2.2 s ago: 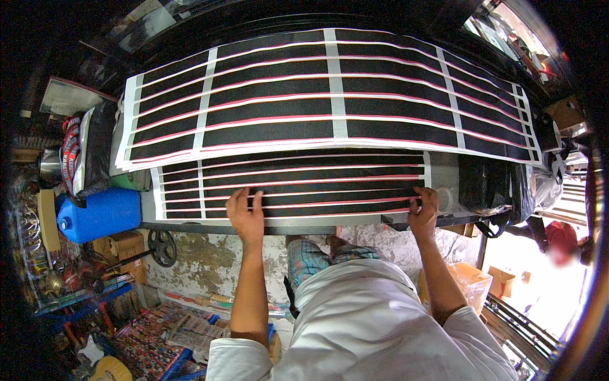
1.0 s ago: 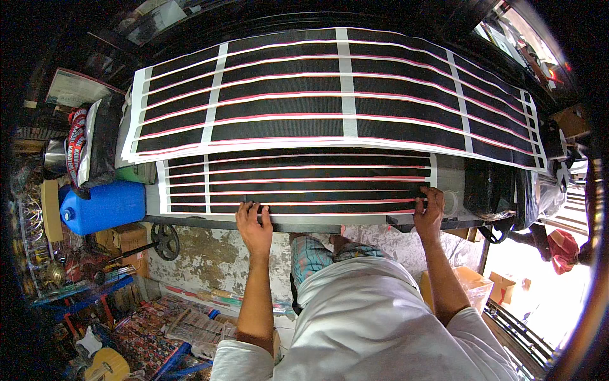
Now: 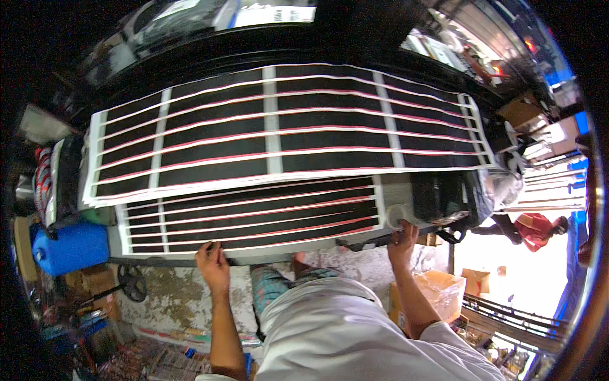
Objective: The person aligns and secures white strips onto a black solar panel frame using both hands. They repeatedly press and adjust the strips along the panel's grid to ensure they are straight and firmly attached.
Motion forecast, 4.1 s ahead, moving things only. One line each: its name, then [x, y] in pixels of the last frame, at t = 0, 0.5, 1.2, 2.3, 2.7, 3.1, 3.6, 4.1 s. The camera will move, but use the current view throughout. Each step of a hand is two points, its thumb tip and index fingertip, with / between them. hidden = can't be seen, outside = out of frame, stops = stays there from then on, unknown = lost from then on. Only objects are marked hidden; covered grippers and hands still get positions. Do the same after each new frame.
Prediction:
roll of masking tape: [397, 216] [397, 212] [237, 254] [222, 271] [220, 269] [242, 269] [257, 264] [259, 274]
left hand: [221, 252]/[218, 242] [238, 253]/[234, 243] [256, 265]/[239, 242] [232, 266]/[230, 255] [234, 261]/[236, 256] [250, 258]/[251, 255] [270, 259]/[269, 257] [270, 264]/[266, 256]
right hand: [398, 236]/[402, 220] [398, 230]/[397, 225] [267, 251]/[262, 231] [233, 255]/[233, 252] [235, 253]/[234, 248] [254, 255]/[254, 251] [277, 250]/[276, 240] [270, 257]/[273, 252]

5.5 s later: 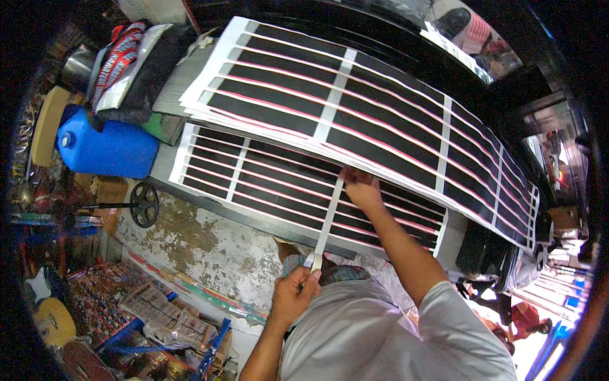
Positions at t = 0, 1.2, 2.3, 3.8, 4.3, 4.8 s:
roll of masking tape: [312, 266] [297, 244] [289, 267] [295, 262] [298, 244] [294, 252]
strip of masking tape: [329, 215] [312, 199] [305, 210] [312, 207] [308, 196] [308, 198]
left hand: [317, 274]/[314, 281] [302, 249]/[301, 257] [293, 274]/[291, 280] [300, 270]/[299, 271] [305, 250]/[307, 250] [300, 244]/[300, 255]
right hand: [340, 175]/[340, 171] [319, 166]/[328, 147] [311, 176]/[313, 170] [320, 173]/[326, 157] [314, 156]/[322, 138] [316, 153]/[324, 135]

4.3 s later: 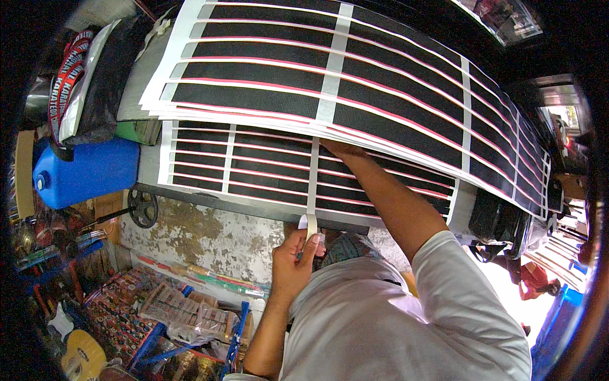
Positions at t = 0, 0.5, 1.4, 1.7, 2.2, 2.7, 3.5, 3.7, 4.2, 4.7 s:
roll of masking tape: [309, 231] [305, 238] hidden hidden hidden [310, 241] [391, 244] [444, 219] [464, 216] [465, 217]
strip of masking tape: [313, 176] [313, 177] [310, 172] [309, 174] [312, 161] [311, 155] [312, 170] stops
left hand: [318, 237]/[319, 235] [310, 229]/[312, 240] [300, 218]/[303, 237] [299, 217]/[303, 236] [300, 216]/[299, 232] [331, 234]/[328, 232] [350, 238]/[338, 216] [327, 245]/[319, 232] [315, 256]/[308, 248] [290, 238]/[288, 230]
right hand: [311, 127]/[317, 106] [314, 124]/[320, 103] [314, 116]/[319, 101] [310, 136]/[315, 124] [301, 220]/[297, 204] [289, 206]/[284, 199] [384, 254]/[380, 241] [435, 228]/[439, 220] [452, 219]/[457, 216] [400, 237]/[400, 233]

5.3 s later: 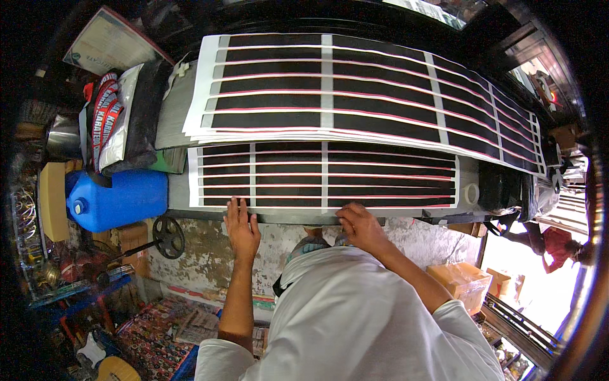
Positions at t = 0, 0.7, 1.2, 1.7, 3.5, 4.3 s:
left hand: [253, 216]/[241, 200] [268, 219]/[256, 198] [301, 226]/[294, 202] [290, 211]/[290, 201] [315, 208]/[317, 203] [316, 205]/[318, 201]
right hand: [342, 221]/[339, 215] [364, 226]/[362, 224] [348, 214]/[345, 209] [339, 208]/[336, 201] [336, 210]/[331, 202] [336, 207]/[331, 200]

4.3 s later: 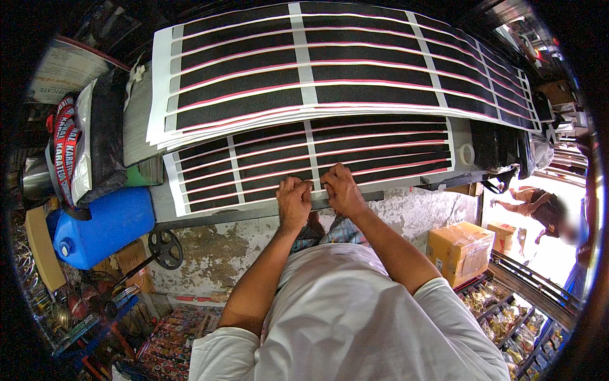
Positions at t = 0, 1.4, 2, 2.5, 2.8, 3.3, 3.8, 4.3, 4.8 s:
left hand: [309, 189]/[310, 184] [307, 190]/[304, 183] [305, 191]/[305, 181] [304, 201]/[306, 188] [303, 202]/[306, 190] [303, 201]/[306, 190] [248, 203]/[241, 189] [277, 210]/[263, 187] [306, 206]/[296, 181]
right hand: [330, 187]/[324, 180] [327, 190]/[321, 181] [322, 194]/[317, 179] [333, 196]/[330, 190] [326, 197]/[323, 193] [328, 194]/[325, 191] [345, 182]/[343, 175] [350, 190]/[347, 183] [337, 179]/[333, 171]

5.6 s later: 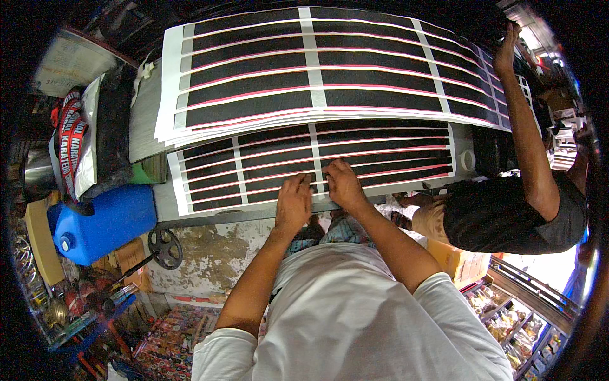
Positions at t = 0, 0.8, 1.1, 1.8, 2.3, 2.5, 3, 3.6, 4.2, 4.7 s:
left hand: [312, 192]/[310, 177] [308, 182]/[312, 174] [306, 181]/[309, 171] [308, 182]/[305, 175] [308, 181]/[305, 174] [308, 181]/[305, 175] [306, 181]/[305, 173] [302, 185]/[306, 174] stops
right hand: [330, 177]/[325, 171] [331, 178]/[326, 172] [330, 178]/[327, 170] [330, 180]/[329, 170] [324, 176]/[321, 172] [323, 179]/[318, 173] [322, 181]/[321, 172] [327, 180]/[325, 172] [321, 185]/[320, 183] [322, 183]/[319, 183]

